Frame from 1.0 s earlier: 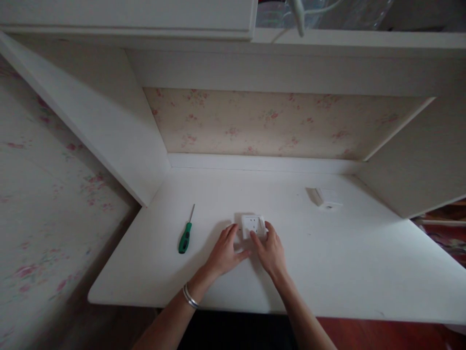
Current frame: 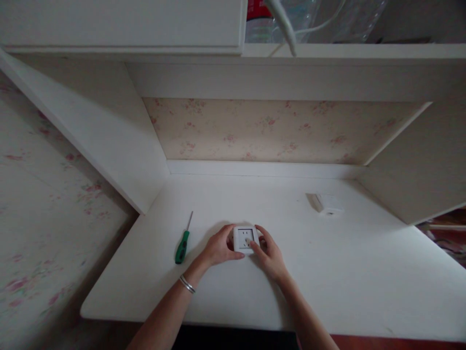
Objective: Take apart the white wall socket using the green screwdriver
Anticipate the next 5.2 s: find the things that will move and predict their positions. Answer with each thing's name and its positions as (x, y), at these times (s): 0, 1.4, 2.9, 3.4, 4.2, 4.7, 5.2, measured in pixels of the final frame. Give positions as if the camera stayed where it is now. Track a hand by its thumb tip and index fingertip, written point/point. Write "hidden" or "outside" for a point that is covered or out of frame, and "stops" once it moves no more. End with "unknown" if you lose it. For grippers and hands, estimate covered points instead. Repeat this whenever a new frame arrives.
white socket cover frame: (245, 239) (189, 191) (188, 195) stops
green screwdriver: (184, 240) (184, 240) (261, 280) (270, 269) (259, 251) (251, 248) (257, 247)
left hand: (242, 258)/(238, 226) (183, 187)/(186, 201) (246, 268)/(253, 281) (248, 257)/(237, 227) (247, 258)/(239, 231) stops
right hand: (254, 242)/(256, 227) (264, 237)/(256, 239) (270, 282)/(264, 288) (290, 221)/(280, 235) (267, 210)/(265, 222) (247, 211)/(249, 217) (262, 206)/(261, 218)

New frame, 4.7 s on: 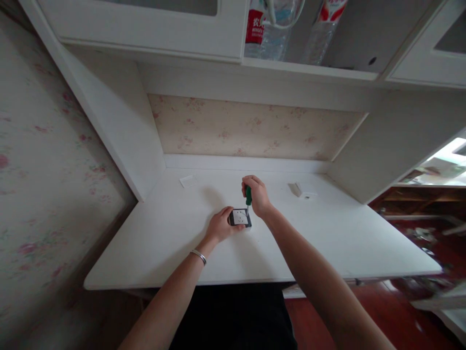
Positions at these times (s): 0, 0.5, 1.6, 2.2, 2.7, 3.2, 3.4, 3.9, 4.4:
right hand: (244, 178)/(245, 185) (255, 175)/(254, 186) (254, 188)/(258, 185) (256, 188)/(259, 187) (249, 187)/(254, 189) (256, 197)/(254, 195) (257, 198)/(252, 197) (248, 188)/(251, 188) (248, 190)/(249, 186)

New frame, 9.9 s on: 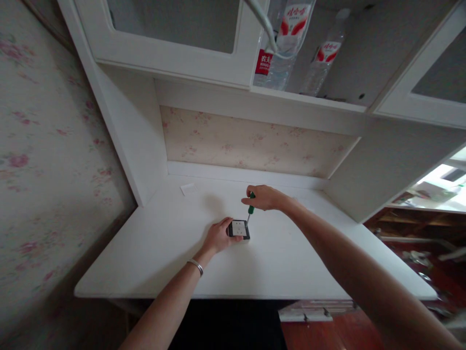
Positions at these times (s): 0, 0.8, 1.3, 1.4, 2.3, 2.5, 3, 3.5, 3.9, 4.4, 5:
green screwdriver: (251, 208) (251, 210) (251, 206) (246, 208) (240, 211) stops
right hand: (248, 201)/(249, 198) (250, 202)/(246, 196) (253, 201)/(251, 199) (249, 203)/(247, 202) (239, 203)/(242, 204) (238, 201)/(242, 201) (239, 204)/(236, 202) (244, 205)/(237, 203) (243, 206)/(238, 205) (246, 206)/(239, 204) (234, 203)/(238, 203)

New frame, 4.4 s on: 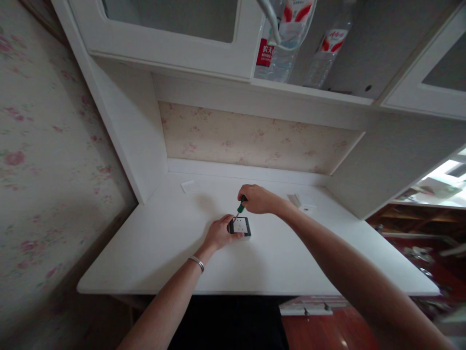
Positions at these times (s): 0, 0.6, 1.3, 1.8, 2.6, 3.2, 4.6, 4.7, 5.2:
right hand: (247, 203)/(240, 201) (235, 200)/(239, 200) (243, 202)/(239, 200) (234, 199)/(237, 198) (231, 191)/(241, 193) (235, 199)/(239, 198) (235, 200)/(234, 196) (237, 204)/(233, 198) (239, 204)/(234, 198)

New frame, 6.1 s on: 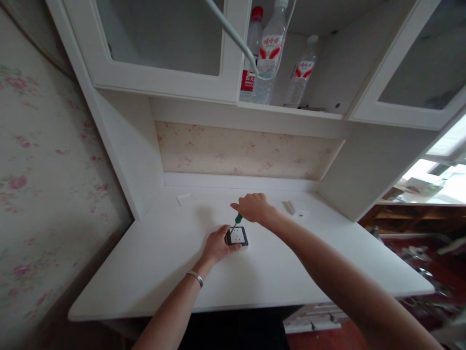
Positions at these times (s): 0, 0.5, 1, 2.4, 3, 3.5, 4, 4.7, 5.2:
right hand: (234, 208)/(240, 208) (225, 214)/(225, 203) (228, 210)/(231, 202) (232, 214)/(227, 209) (231, 209)/(230, 207) (229, 214)/(226, 208) (230, 212)/(227, 207) (230, 210)/(226, 204) (227, 209)/(228, 205)

